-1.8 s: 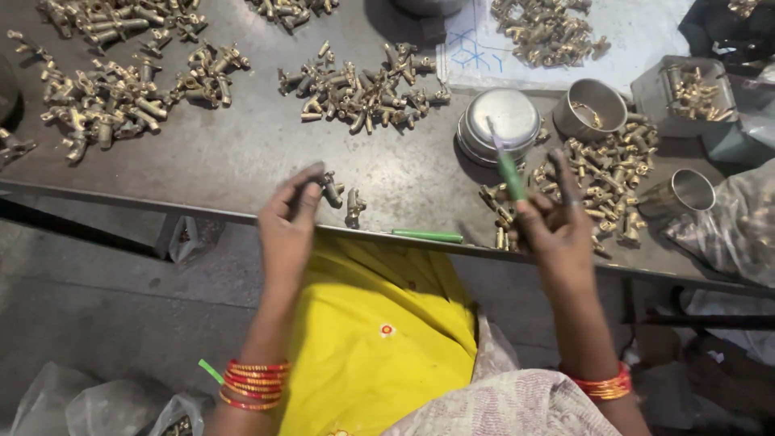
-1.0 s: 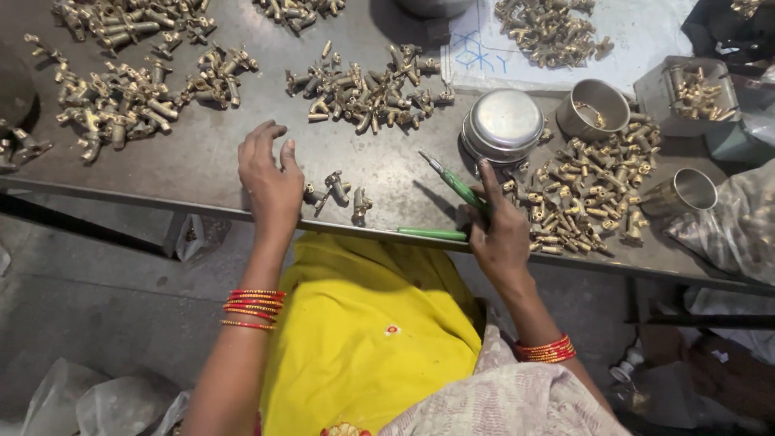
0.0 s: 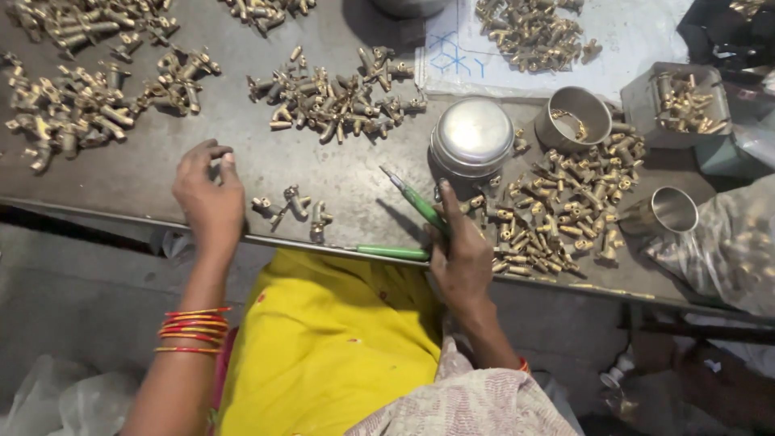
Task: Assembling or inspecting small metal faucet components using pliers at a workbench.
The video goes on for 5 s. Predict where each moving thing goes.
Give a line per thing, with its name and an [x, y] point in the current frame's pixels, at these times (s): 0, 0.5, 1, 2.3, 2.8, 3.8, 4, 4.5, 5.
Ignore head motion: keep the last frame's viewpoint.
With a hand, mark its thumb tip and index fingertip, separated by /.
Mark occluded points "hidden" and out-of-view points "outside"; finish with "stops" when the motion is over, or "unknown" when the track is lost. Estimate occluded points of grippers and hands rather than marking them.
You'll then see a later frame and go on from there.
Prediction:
green-handled metal-tipped tool: [423, 207] [426, 209] [410, 216] [303, 214] [314, 222] [360, 254] [361, 293] [357, 295] [360, 288]
brass valve fitting: hidden hidden hidden [221, 173] [249, 198] [335, 205] [357, 225] stops
left hand: [227, 160]/[224, 153] [243, 150]/[240, 139] [303, 149]/[315, 115] [236, 194]/[226, 188] [236, 193]/[235, 172] [349, 194]/[361, 188] [379, 218]/[385, 221] [384, 215]/[393, 224] [386, 217]/[392, 226]
right hand: [434, 229]/[449, 184] [434, 233]/[453, 192] [418, 241]/[441, 197] [320, 239]/[323, 175] [344, 246]/[324, 195] [386, 264]/[398, 187] [376, 231]/[413, 153] [382, 230]/[406, 148] [405, 210]/[394, 140]

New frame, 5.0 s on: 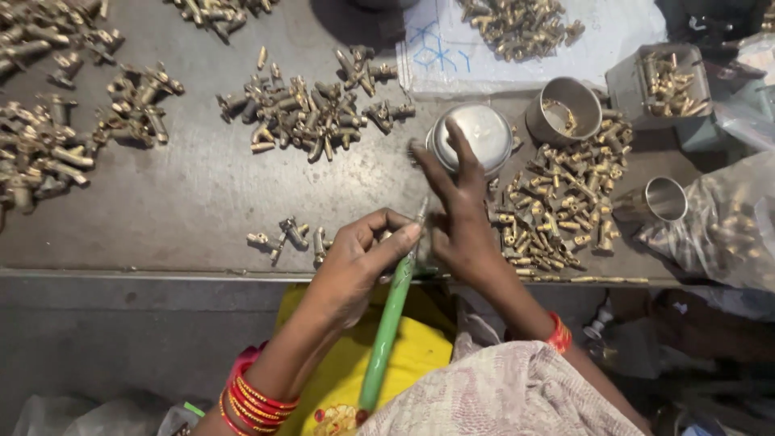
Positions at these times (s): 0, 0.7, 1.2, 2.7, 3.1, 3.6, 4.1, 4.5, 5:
green-handled metal-tipped tool: [392, 309] [402, 245] [401, 238] [410, 252] [548, 173] [515, 208] [459, 208] [430, 229] [413, 248]
brass valve fitting: [383, 235] [331, 176] [346, 190] [357, 211] hidden hidden hidden hidden hidden
brass valve fitting: hidden hidden hidden hidden hidden hidden [391, 149] [374, 170] [364, 206]
left hand: [413, 232]/[418, 238] [342, 175]/[349, 170] [332, 164]/[335, 155] [349, 212]/[355, 187] [353, 127]/[359, 107] [387, 109]/[393, 102] [390, 126]/[381, 133] [375, 164]/[357, 145] [354, 200]/[352, 175]
right hand: [427, 214]/[416, 146] [418, 262]/[443, 193] [410, 255]/[443, 183] [430, 269]/[439, 210] [543, 203]/[591, 142] [542, 236]/[538, 176] [482, 237]/[509, 181] [454, 246]/[467, 185] [432, 265]/[442, 211]

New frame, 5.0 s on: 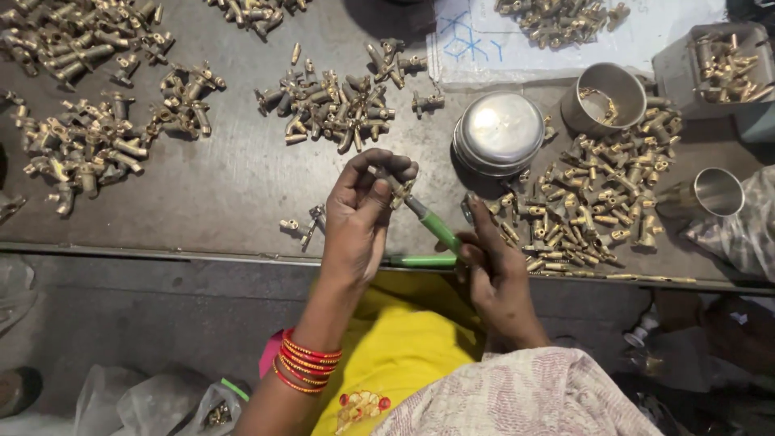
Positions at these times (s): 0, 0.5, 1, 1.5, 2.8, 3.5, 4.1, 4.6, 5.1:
green-handled metal-tipped tool: [442, 231] [439, 250] [436, 246] [415, 265] [428, 300] [429, 235] [419, 234] [439, 227] [447, 233]
brass valve fitting: [395, 187] [393, 199] [364, 231] [388, 214] hidden [393, 192] [362, 170] [391, 169] [393, 169]
left hand: [385, 180]/[384, 157] [381, 196]/[385, 174] [381, 238]/[387, 220] [411, 203]/[417, 191] [447, 217]/[457, 222] [420, 181]/[421, 181] [330, 147]/[365, 138] [373, 161]/[376, 130] [387, 168]/[391, 136]
right hand: [461, 249]/[473, 195] [459, 268]/[471, 209] [458, 272]/[495, 204] [442, 260]/[463, 183] [418, 223]/[459, 133] [452, 251]/[464, 198] [440, 260]/[462, 188] [462, 254]/[482, 179] [475, 240]/[458, 202]

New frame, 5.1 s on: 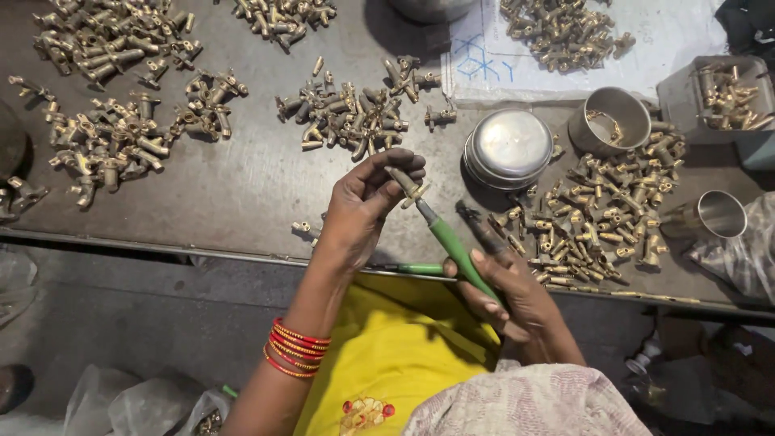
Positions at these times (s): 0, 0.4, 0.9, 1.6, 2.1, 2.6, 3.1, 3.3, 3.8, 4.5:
green-handled metal-tipped tool: [454, 247] [453, 249] [447, 253] [545, 210] [502, 226] [466, 244] [452, 249] [451, 256] [444, 270] [436, 321]
brass valve fitting: [407, 184] [348, 154] [400, 202] hidden hidden hidden hidden hidden hidden hidden
brass valve fitting: hidden hidden hidden hidden hidden [423, 183] [412, 197] [412, 200] [375, 250] [433, 252]
left hand: [402, 183]/[407, 154] [340, 154]/[335, 125] [386, 192]/[393, 173] [387, 141]/[390, 121] [421, 123]/[417, 115] [417, 181]/[411, 176] [411, 197]/[412, 171] [410, 200]/[414, 174] [392, 260]/[395, 238] [459, 249]/[461, 248]
right hand: [480, 254]/[465, 219] [484, 257]/[475, 215] [471, 271]/[474, 212] [560, 219]/[600, 170] [519, 251]/[542, 202] [485, 260]/[501, 209] [470, 269]/[489, 223] [472, 274]/[481, 223] [463, 289]/[481, 233] [448, 248]/[497, 170]

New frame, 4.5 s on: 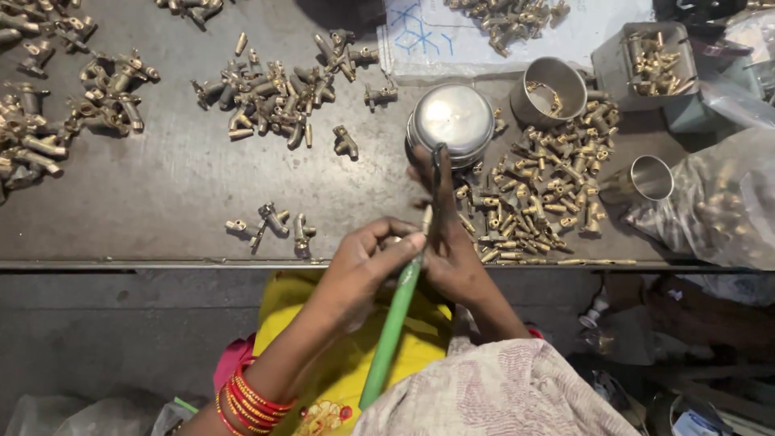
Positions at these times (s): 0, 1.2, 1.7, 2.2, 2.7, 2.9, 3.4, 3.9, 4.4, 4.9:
green-handled metal-tipped tool: [396, 315] [397, 262] [394, 258] [405, 233] [412, 230] [414, 240] [420, 236] [417, 244] [423, 259] [481, 204]
brass valve fitting: [387, 242] [360, 209] [322, 171] [362, 176] [362, 175] [362, 180] [319, 150] [366, 188] hidden hidden
brass valve fitting: [345, 143] [345, 143] [345, 143] [345, 143] [345, 143] [345, 143] [345, 143] [345, 143] [345, 143] [370, 140]
left hand: [414, 237]/[418, 235] [389, 200]/[391, 200] [294, 144]/[321, 141] [349, 162]/[352, 142] [360, 175]/[361, 141] [354, 178]/[360, 148] [314, 152]/[307, 120] [353, 180]/[360, 158] [337, 194]/[360, 186] [365, 126]/[360, 123]
right hand: [403, 238]/[447, 149] [415, 264]/[421, 212] [415, 277]/[437, 205] [425, 255]/[452, 183] [432, 249]/[447, 184] [441, 244]/[419, 207] [451, 251]/[449, 196] [443, 260]/[445, 200] [446, 272]/[431, 219] [501, 225]/[531, 170]

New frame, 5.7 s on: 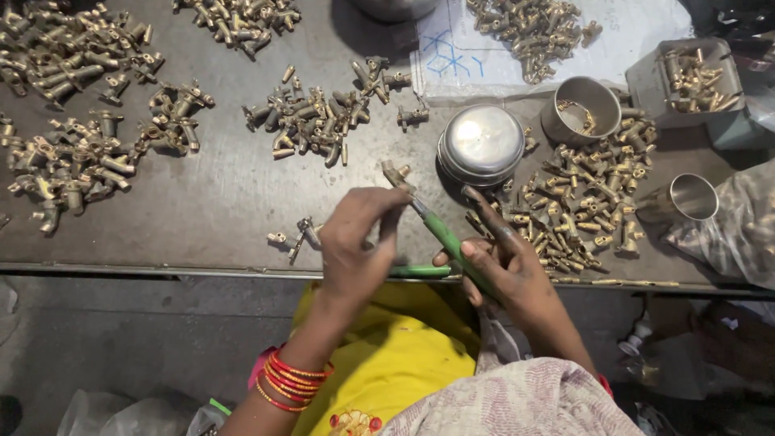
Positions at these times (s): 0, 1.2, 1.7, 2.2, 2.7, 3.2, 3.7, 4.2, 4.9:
green-handled metal-tipped tool: [448, 239] [424, 263] [408, 299] [420, 315] [417, 321] [414, 323] [415, 250] [404, 258] [433, 237]
brass valve fitting: [397, 178] [357, 240] [380, 239] [404, 249] [391, 240] [379, 233] [367, 225] [343, 197] [377, 186]
left hand: [389, 208]/[399, 191] [368, 239]/[373, 213] [407, 228]/[414, 226] [433, 242]/[438, 240] [432, 239]/[441, 242] [438, 244]/[443, 245] [399, 204]/[391, 206] [312, 170]/[344, 163] [378, 189]/[375, 156]
right hand: [467, 249]/[476, 192] [443, 274]/[452, 220] [429, 277]/[449, 200] [438, 238]/[462, 160] [431, 238]/[463, 162] [423, 217]/[424, 154] [430, 280]/[455, 216] [425, 287]/[444, 218] [451, 261]/[457, 207]

